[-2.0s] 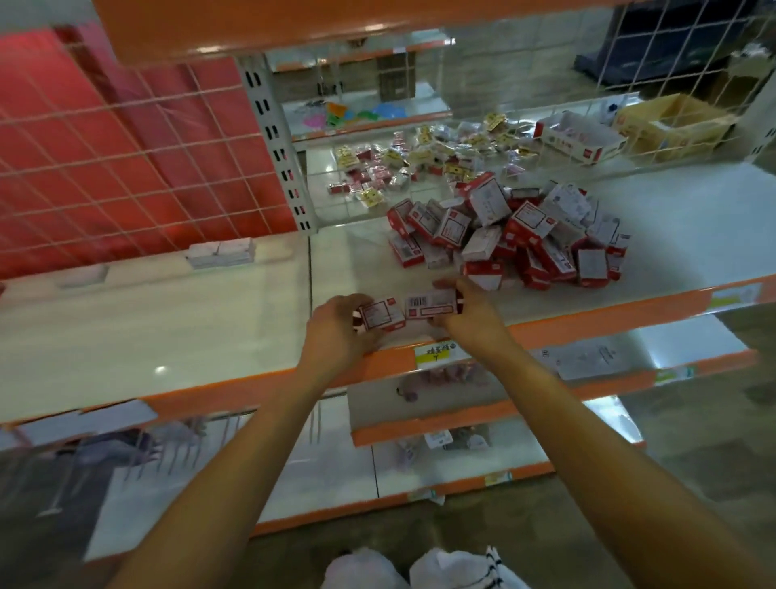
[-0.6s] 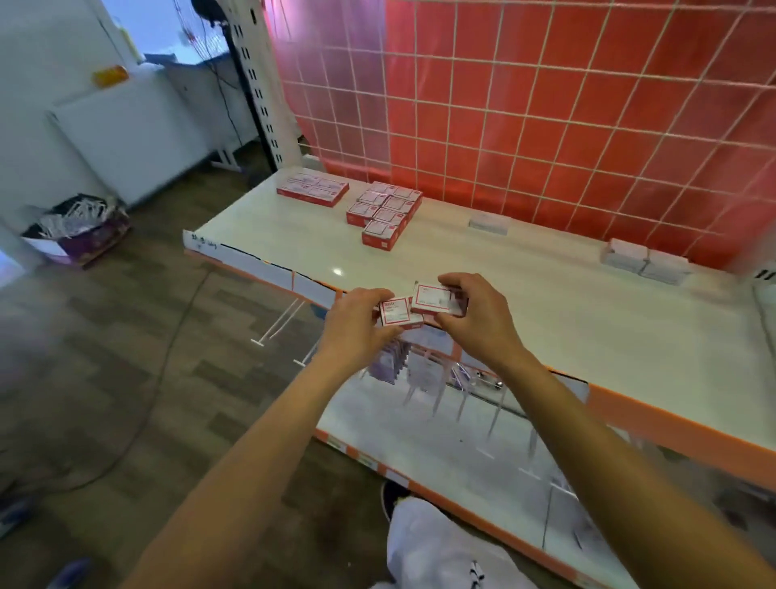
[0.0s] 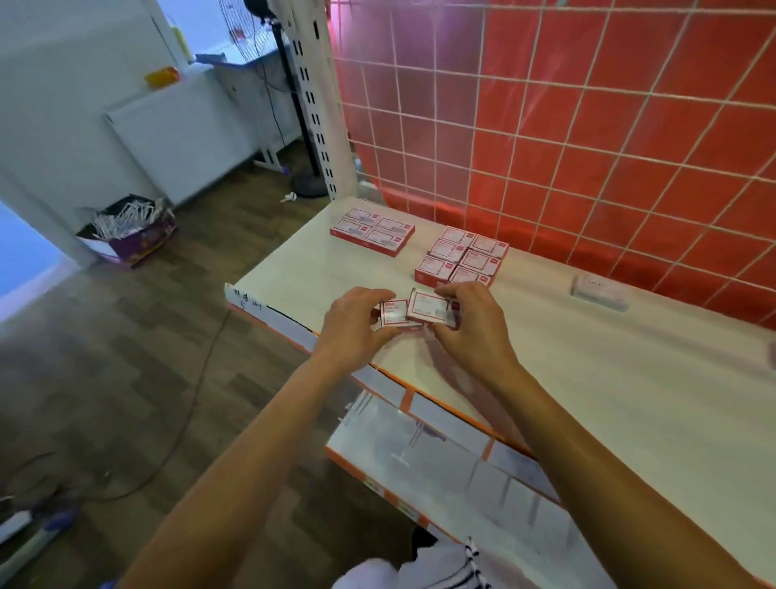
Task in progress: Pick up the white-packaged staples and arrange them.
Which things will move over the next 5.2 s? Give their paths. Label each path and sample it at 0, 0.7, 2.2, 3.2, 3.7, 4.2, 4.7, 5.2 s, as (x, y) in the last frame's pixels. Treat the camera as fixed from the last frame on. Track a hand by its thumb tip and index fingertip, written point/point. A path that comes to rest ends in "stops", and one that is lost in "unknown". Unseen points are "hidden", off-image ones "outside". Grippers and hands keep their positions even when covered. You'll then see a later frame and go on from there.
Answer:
red and white staple box: (396, 313) (326, 267) (400, 285) (426, 290) stops
flat red and white staple box: (432, 308) (368, 254) stops
left hand: (402, 325)/(391, 288) (325, 276)/(328, 252) (395, 292)/(406, 267) (422, 291)/(431, 251) (390, 269)/(400, 253) (413, 290)/(429, 270) (548, 419)/(574, 392) outside
right hand: (428, 318)/(437, 287) (361, 257)/(371, 241) (414, 278)/(420, 262) (453, 290)/(465, 278) (408, 285)/(422, 273) (423, 292)/(436, 280) (584, 424)/(600, 409) outside

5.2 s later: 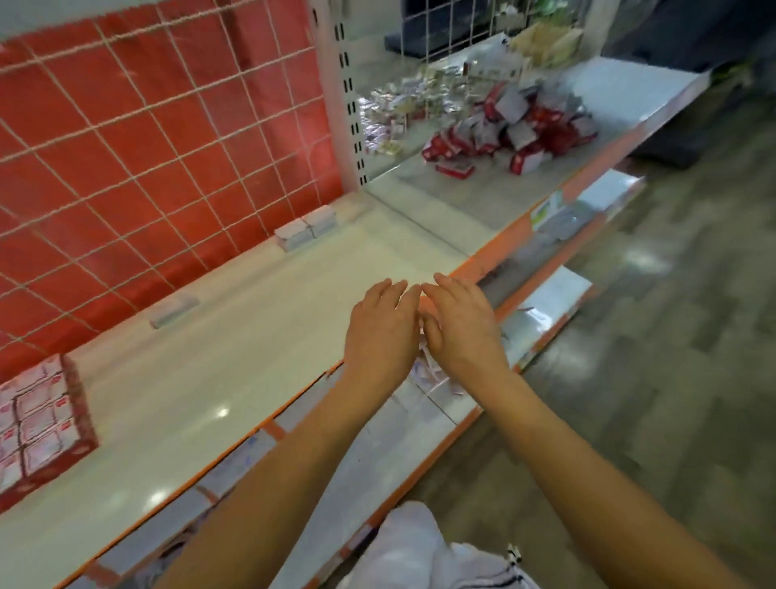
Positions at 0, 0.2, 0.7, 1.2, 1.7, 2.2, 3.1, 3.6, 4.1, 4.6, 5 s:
white STAPLES box: hidden (521, 134) (521, 134) (521, 134) (516, 139) (490, 172) (405, 244) (337, 294) (289, 312) (267, 311) (226, 331)
red and white staple box: hidden (529, 163) (529, 163) (529, 163) (528, 159) (528, 163) (443, 224) (379, 269) (343, 289) (315, 291) (276, 303)
left hand: (407, 329)/(410, 297) (461, 292)/(466, 269) (534, 193)/(537, 176) (538, 140)/(513, 142) (526, 141)/(513, 149) (496, 181)/(480, 165) (412, 258)/(390, 239) (339, 314)/(316, 289) (300, 316)/(269, 319) (278, 313)/(248, 321) (235, 330)/(201, 337)
right hand: (427, 310)/(427, 295) (486, 279)/(483, 266) (551, 202)/(549, 187) (537, 159)/(543, 145) (523, 160)/(529, 146) (530, 170)/(521, 146) (444, 244)/(430, 209) (370, 286)/(369, 251) (326, 305)/(325, 283) (300, 303)/(289, 286) (260, 319)/(254, 296)

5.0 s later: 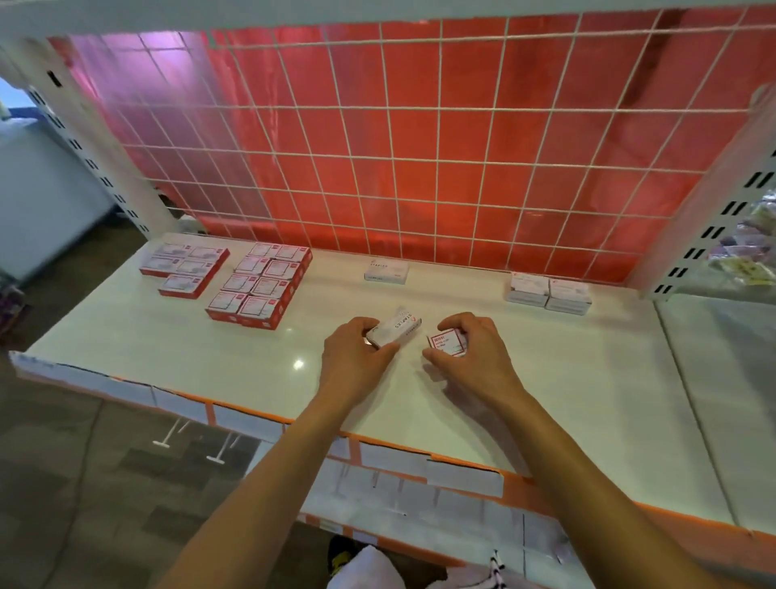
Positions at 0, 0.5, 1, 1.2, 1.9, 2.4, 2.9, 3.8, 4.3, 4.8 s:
white STAPLES box: (394, 329) (356, 311) (329, 317) (330, 316) (399, 329) (352, 324) (299, 324) (305, 319) (308, 316) (315, 307)
red and white staple box: (447, 344) (392, 310) (349, 309) (357, 311) (351, 317) (287, 323) (208, 285) (255, 240) stops
left hand: (399, 338)/(376, 317) (362, 317)/(356, 299) (341, 332)/(346, 295) (349, 331)/(356, 289) (342, 336)/(349, 298) (277, 344)/(286, 309) (202, 303)/(208, 274) (250, 251)/(259, 232) (253, 252)/(262, 232) (246, 237)/(232, 205)
right hand: (423, 347)/(437, 322) (384, 325)/(394, 288) (339, 323)/(354, 289) (353, 335)/(361, 286) (394, 348)/(394, 312) (358, 342)/(358, 308) (302, 345)/(307, 309) (305, 338)/(315, 308) (309, 334)/(318, 304) (322, 326)/(321, 290)

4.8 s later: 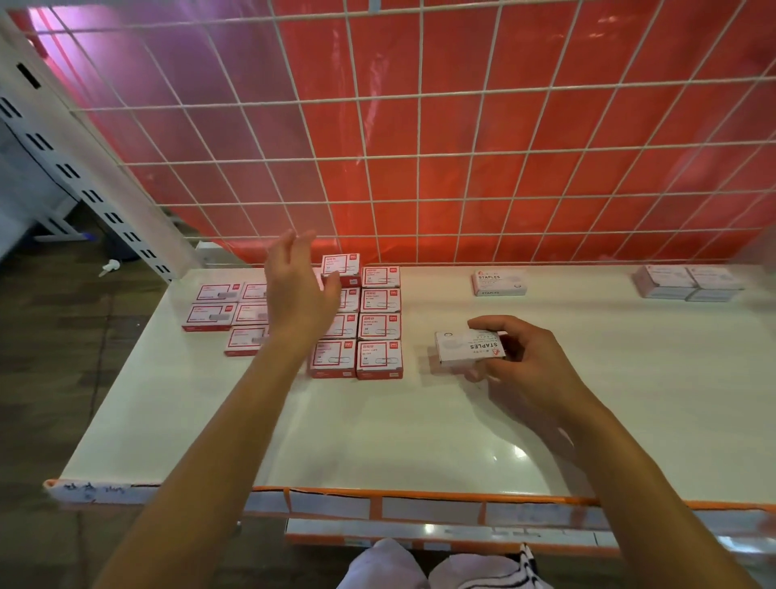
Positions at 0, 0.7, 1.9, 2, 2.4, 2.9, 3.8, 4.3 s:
white STAPLES box: (469, 347) (512, 328) (545, 317) (548, 313) (544, 317) (554, 303) (530, 296) (527, 305)
white STAPLES box: (500, 283) (500, 283) (500, 283) (500, 283) (500, 283) (508, 284) (497, 297) (496, 306)
left hand: (339, 268)/(311, 229) (504, 324)/(513, 284) (519, 298)/(515, 297) (517, 303)/(515, 295) (517, 324)/(520, 297) (514, 301)/(510, 266) (519, 305)/(513, 278) (514, 314)/(509, 288)
right hand: (477, 368)/(469, 325) (535, 328)/(542, 303) (549, 333)/(551, 309) (549, 331)/(555, 295) (550, 337)/(554, 291) (558, 314)/(553, 283) (531, 301)/(528, 277) (530, 312)/(529, 282)

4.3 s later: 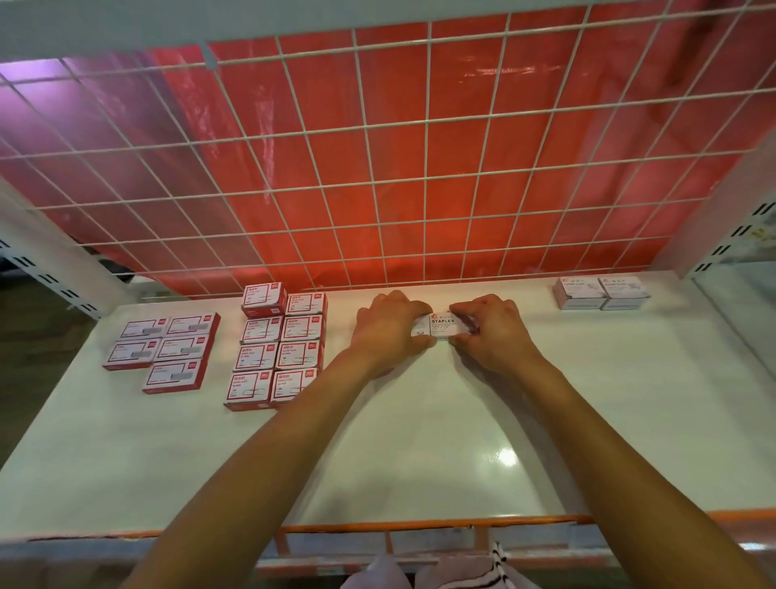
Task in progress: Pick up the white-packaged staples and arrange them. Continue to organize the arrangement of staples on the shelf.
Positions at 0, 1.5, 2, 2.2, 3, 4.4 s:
flat red and white staple box: hidden outside outside outside outside (764, 353)
white STAPLES box: (421, 325) (402, 328) stops
left hand: (434, 334)/(432, 308) (614, 395)/(614, 362) outside/(769, 352) outside outside outside/(770, 341)
right hand: (450, 331)/(451, 301) (627, 405)/(627, 363) outside/(771, 365) outside outside outside

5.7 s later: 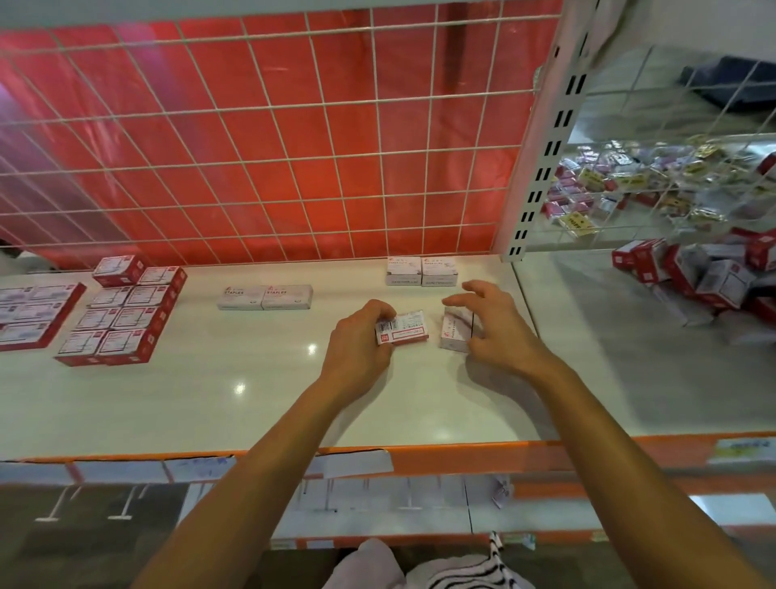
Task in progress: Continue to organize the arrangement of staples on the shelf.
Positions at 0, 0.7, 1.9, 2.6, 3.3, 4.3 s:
flat red and white staple box: (401, 329) (382, 328) (374, 321) (326, 315) (288, 336) (163, 349)
small white staple box: (457, 329) (440, 295) stops
left hand: (396, 336)/(394, 316) (376, 338)/(372, 315) (347, 306)/(367, 309) (304, 318)/(320, 320) (288, 349)/(277, 323) (139, 388)/(129, 352)
right hand: (465, 337)/(446, 300) (440, 300)/(445, 278) (402, 312)/(391, 285) (337, 312)/(345, 291) (296, 354)/(306, 317) (179, 359)/(179, 324)

